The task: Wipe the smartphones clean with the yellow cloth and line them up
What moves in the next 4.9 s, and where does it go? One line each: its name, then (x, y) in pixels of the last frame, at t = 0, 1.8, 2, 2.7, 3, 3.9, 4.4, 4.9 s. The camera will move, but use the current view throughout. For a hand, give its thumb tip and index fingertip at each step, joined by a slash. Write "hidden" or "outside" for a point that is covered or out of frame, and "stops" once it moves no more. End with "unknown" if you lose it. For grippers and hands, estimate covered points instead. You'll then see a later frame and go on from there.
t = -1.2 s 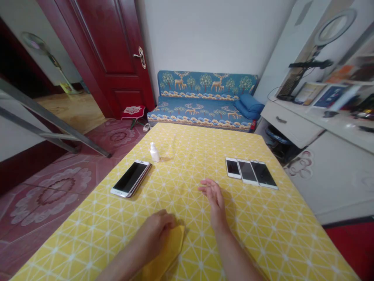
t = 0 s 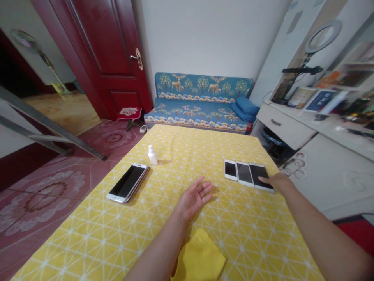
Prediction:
large white smartphone: hidden (202, 185) (202, 186) (209, 186) (209, 186) (203, 189) (205, 179) (207, 179)
medium white smartphone: (245, 173) (245, 170) (243, 163) (200, 185) (200, 185) (199, 187) (200, 178) (207, 182)
small white smartphone: (230, 169) (230, 169) (230, 169) (230, 169) (230, 170) (203, 186) (200, 183) (206, 189)
left hand: (200, 182)/(203, 180) (193, 177)/(207, 178) (194, 177)/(208, 179) (206, 190)/(203, 177) (205, 189)/(202, 177) (202, 183)/(207, 180) (207, 190)/(203, 176) (211, 195)/(204, 178)

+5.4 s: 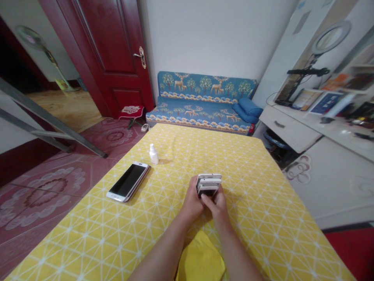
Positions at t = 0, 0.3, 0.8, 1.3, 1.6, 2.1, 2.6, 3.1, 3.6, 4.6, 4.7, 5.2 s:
large white smartphone: (209, 180) (210, 180) (208, 177) (202, 178) (176, 182) (155, 181) stops
medium white smartphone: (209, 183) (209, 184) (208, 181) (201, 182) (176, 185) (154, 183) (149, 186) stops
small white smartphone: (208, 191) (208, 192) (207, 189) (201, 187) (174, 188) (154, 187) (153, 188) (151, 187) (155, 188) (187, 190) stops
left hand: (212, 197)/(208, 180) (208, 197)/(205, 180) (210, 194)/(205, 176) (204, 193)/(197, 176) (176, 188)/(169, 177) (155, 190)/(151, 178) (155, 194)/(149, 176) (153, 192)/(143, 175) (156, 194)/(148, 181) (189, 193)/(186, 184) (189, 193)/(187, 184) (189, 193)/(190, 184)
right hand: (203, 193)/(208, 182) (206, 194)/(208, 183) (206, 192)/(209, 181) (206, 189)/(207, 179) (206, 188)/(205, 183) (204, 189)/(202, 187) (203, 190)/(201, 188) (201, 192)/(198, 190) (188, 249)/(184, 227) (195, 197)/(193, 197) (195, 197)/(193, 196) (196, 195)/(194, 193)

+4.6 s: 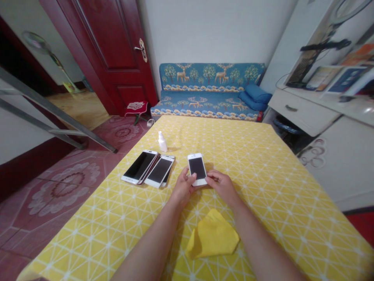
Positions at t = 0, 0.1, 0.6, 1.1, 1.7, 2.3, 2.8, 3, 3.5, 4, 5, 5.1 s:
small white smartphone: (198, 169) (198, 169) (199, 168) (199, 167) (201, 158) (217, 166) (212, 160) (215, 163) (218, 173) (215, 165) (209, 160) (211, 163)
yellow cloth: (213, 236) (213, 236) (213, 236) (213, 236) (204, 242) (229, 165) (209, 166) (217, 164) (221, 158) (207, 161) (207, 162) (217, 159)
left hand: (199, 173)/(196, 167) (200, 173)/(197, 167) (200, 173)/(200, 166) (197, 170)/(199, 165) (197, 157)/(206, 155) (213, 163)/(218, 159) (211, 164)/(210, 164) (212, 164)/(215, 164) (216, 165)/(222, 165) (211, 163)/(217, 166) (205, 160)/(210, 160) (205, 160)/(210, 158)
right hand: (206, 177)/(204, 179) (206, 177)/(204, 178) (206, 176)/(204, 175) (208, 174)/(205, 172) (205, 238)/(204, 234) (225, 161)/(226, 160) (214, 174)/(211, 172) (217, 169)/(215, 165) (222, 166)/(216, 160) (212, 170)/(204, 164) (212, 169)/(204, 165) (220, 165)/(214, 160)

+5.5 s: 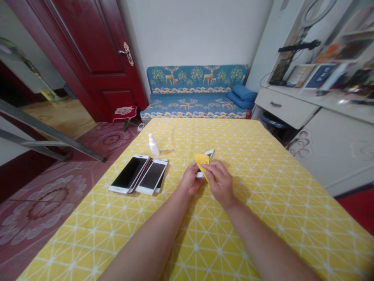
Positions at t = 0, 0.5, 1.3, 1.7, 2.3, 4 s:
small white smartphone: (206, 162) (210, 168) (193, 160) (193, 158) (206, 165) (242, 150)
yellow cloth: (202, 161) (202, 162) (209, 174) (204, 187) (208, 193) (208, 193)
left hand: (202, 162)/(202, 161) (207, 163)/(213, 165) (188, 157)/(193, 151) (191, 154)/(190, 155) (205, 163)/(198, 152) (205, 162)/(206, 158)
right hand: (209, 171)/(201, 166) (207, 172)/(198, 166) (210, 166)/(208, 165) (203, 175)/(201, 176) (204, 171)/(207, 157) (213, 170)/(222, 159)

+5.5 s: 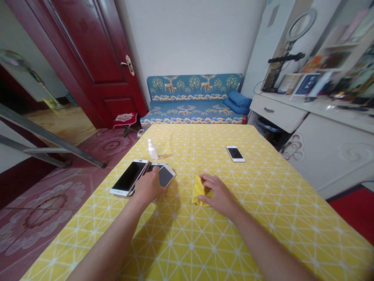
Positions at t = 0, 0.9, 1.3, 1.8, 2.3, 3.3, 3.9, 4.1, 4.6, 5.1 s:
medium white smartphone: (164, 178) (198, 177) (198, 173) (204, 185) (208, 192) (204, 186) (194, 174) (198, 192) (186, 174) (192, 173)
yellow cloth: (200, 191) (219, 172) (188, 186) (218, 165) (218, 164) (223, 167) (190, 192) (204, 177) (196, 190) (193, 192)
left hand: (165, 187)/(158, 172) (191, 169)/(205, 173) (188, 168)/(202, 180) (199, 173)/(214, 178) (200, 180)/(217, 183) (206, 181)/(210, 181) (189, 169)/(208, 176) (198, 179)/(208, 181) (187, 175)/(197, 166) (191, 170)/(202, 172)
right hand: (199, 198)/(202, 193) (220, 173)/(221, 170) (198, 198)/(188, 189) (218, 175)/(213, 166) (219, 175)/(212, 170) (222, 174)/(218, 173) (196, 197)/(189, 198) (210, 181)/(205, 182) (200, 190)/(196, 191) (196, 193)/(191, 193)

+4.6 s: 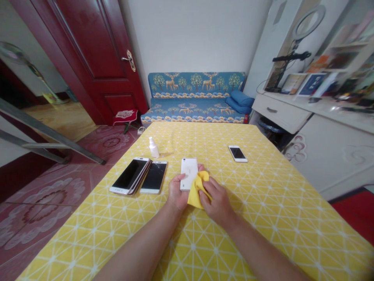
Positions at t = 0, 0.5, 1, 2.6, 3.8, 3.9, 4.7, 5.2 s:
medium white smartphone: (189, 174) (195, 173) (185, 168) (247, 153) stops
yellow cloth: (199, 190) (195, 193) (197, 209) (200, 212) (200, 212) (199, 212) (205, 172) (195, 177)
left hand: (189, 175)/(199, 165) (193, 170)/(204, 172) (179, 164)/(186, 159) (213, 189)/(204, 165) (195, 171)/(195, 163) (193, 170)/(194, 163) (206, 178)/(205, 172) (194, 172)/(195, 176)
right hand: (203, 190)/(198, 191) (198, 193)/(193, 193) (196, 204)/(198, 205) (254, 156)/(257, 158) (203, 176)/(204, 183) (199, 196)/(198, 193) (210, 173)/(213, 173) (204, 182)/(202, 174)

